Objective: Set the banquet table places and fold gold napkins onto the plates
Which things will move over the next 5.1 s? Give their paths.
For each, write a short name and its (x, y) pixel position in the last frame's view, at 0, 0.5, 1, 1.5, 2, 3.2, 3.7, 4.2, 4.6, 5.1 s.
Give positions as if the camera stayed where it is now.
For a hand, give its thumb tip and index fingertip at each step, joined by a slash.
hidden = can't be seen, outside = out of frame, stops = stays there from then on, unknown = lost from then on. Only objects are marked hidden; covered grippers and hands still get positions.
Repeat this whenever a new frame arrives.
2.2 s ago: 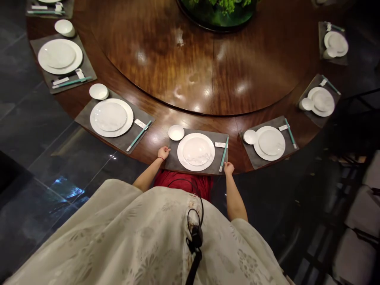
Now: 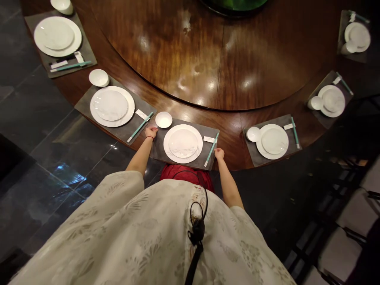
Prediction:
gray placemat with white plates, bowl and teal chopsticks: (273, 141) (273, 141) (273, 141) (273, 141) (272, 145) (261, 144) (256, 146) (252, 147) (252, 147) (261, 150)
left hand: (158, 131)/(157, 130) (160, 131)/(159, 129) (178, 136)/(177, 131) (244, 161)/(243, 156) (247, 150)/(244, 152) unknown
right hand: (216, 149)/(216, 151) (216, 150)/(218, 152) (217, 152)/(218, 152) (271, 202)/(267, 199) (296, 158)/(291, 155) (288, 141)/(290, 144) (280, 143)/(280, 145) (276, 144)/(277, 145) (276, 144)/(276, 145) (312, 149)/(308, 149)

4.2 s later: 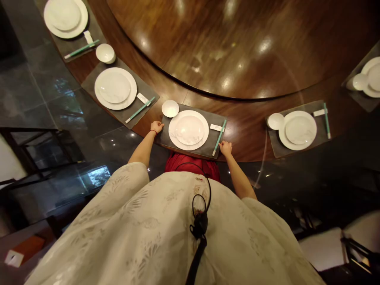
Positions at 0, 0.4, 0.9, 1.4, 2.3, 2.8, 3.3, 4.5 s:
gray placemat with white plates, bowl and teal chopsticks: (297, 130) (297, 130) (297, 130) (297, 130) (295, 133) (295, 134) (281, 137) (276, 139)
left hand: (163, 125)/(162, 126) (162, 126)/(160, 127) (218, 142)/(217, 134) (268, 139)/(263, 140) (268, 140)/(266, 145) (265, 139)/(264, 144) (248, 142)/(245, 144) (235, 145)/(231, 147)
right hand: (219, 144)/(220, 146) (218, 143)/(218, 145) (251, 168)/(247, 167) (303, 170)/(296, 166) (321, 132)/(319, 136) (318, 135)/(317, 138) (304, 136)/(303, 140) (288, 140)/(290, 142)

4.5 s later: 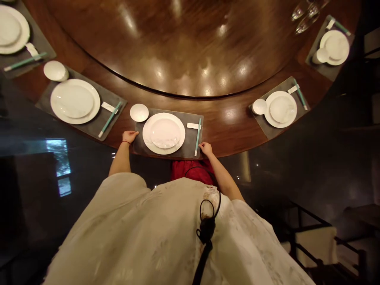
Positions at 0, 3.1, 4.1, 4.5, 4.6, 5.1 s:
gray placemat with white plates, bowl and teal chopsticks: (165, 133) (146, 140) stops
gray placemat with white plates, bowl and teal chopsticks: (281, 109) (279, 113) (251, 127) (246, 128) (246, 128) (241, 129)
left hand: (139, 133)/(136, 134) (259, 127)/(256, 132) (228, 136)/(226, 141) (223, 138)/(221, 143) (223, 139)/(220, 144) (219, 141)/(216, 145)
right hand: (199, 145)/(200, 147) (298, 109)/(299, 110) (275, 126)/(277, 129) (271, 128)/(273, 130) (271, 128)/(273, 130) (269, 128)/(269, 130)

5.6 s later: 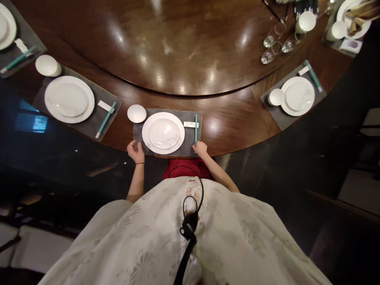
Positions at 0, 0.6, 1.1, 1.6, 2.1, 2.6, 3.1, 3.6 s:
gray placemat with white plates, bowl and teal chopsticks: (297, 96) (297, 96) (297, 96) (298, 101) (294, 102) (289, 108) (261, 122) (252, 129)
left hand: (139, 143)/(136, 141) (254, 128)/(253, 125) (273, 116)/(267, 116) (266, 120)/(266, 124) (266, 121)/(269, 125) (255, 123)/(252, 128) (225, 136)/(222, 142) (215, 140)/(213, 144)
right hand: (194, 145)/(197, 145) (250, 155)/(248, 157) (281, 143)/(277, 143) (322, 98)/(315, 97) (311, 87)/(307, 92) (304, 103)/(304, 107) (278, 119)/(280, 120) (269, 123)/(275, 123)

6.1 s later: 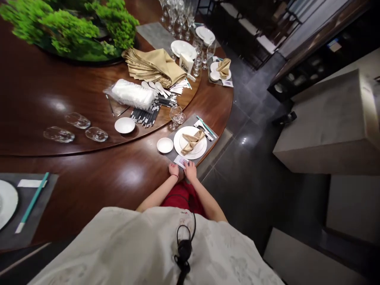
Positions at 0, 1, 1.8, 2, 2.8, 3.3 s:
gray placemat setting with folded gold napkin: (191, 142) (191, 143) (169, 158) (159, 163) (130, 180) (130, 179)
left hand: (178, 163)/(177, 161) (185, 164)/(174, 162) (153, 180)/(142, 174) (142, 187)/(130, 180) (108, 207)/(98, 195) (108, 205)/(95, 195)
right hand: (185, 169)/(185, 161) (210, 129)/(211, 132) (197, 151)/(201, 153) (190, 155)/(193, 157) (170, 168)/(174, 170) (169, 168)/(173, 171)

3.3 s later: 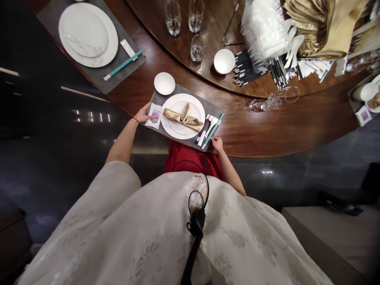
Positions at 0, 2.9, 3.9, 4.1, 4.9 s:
small clear stemmed glass: (258, 105) (259, 106) (211, 94) stops
right hand: (211, 137)/(212, 142) (258, 104)/(264, 100) (269, 180)/(274, 176) (289, 187)/(293, 184) outside

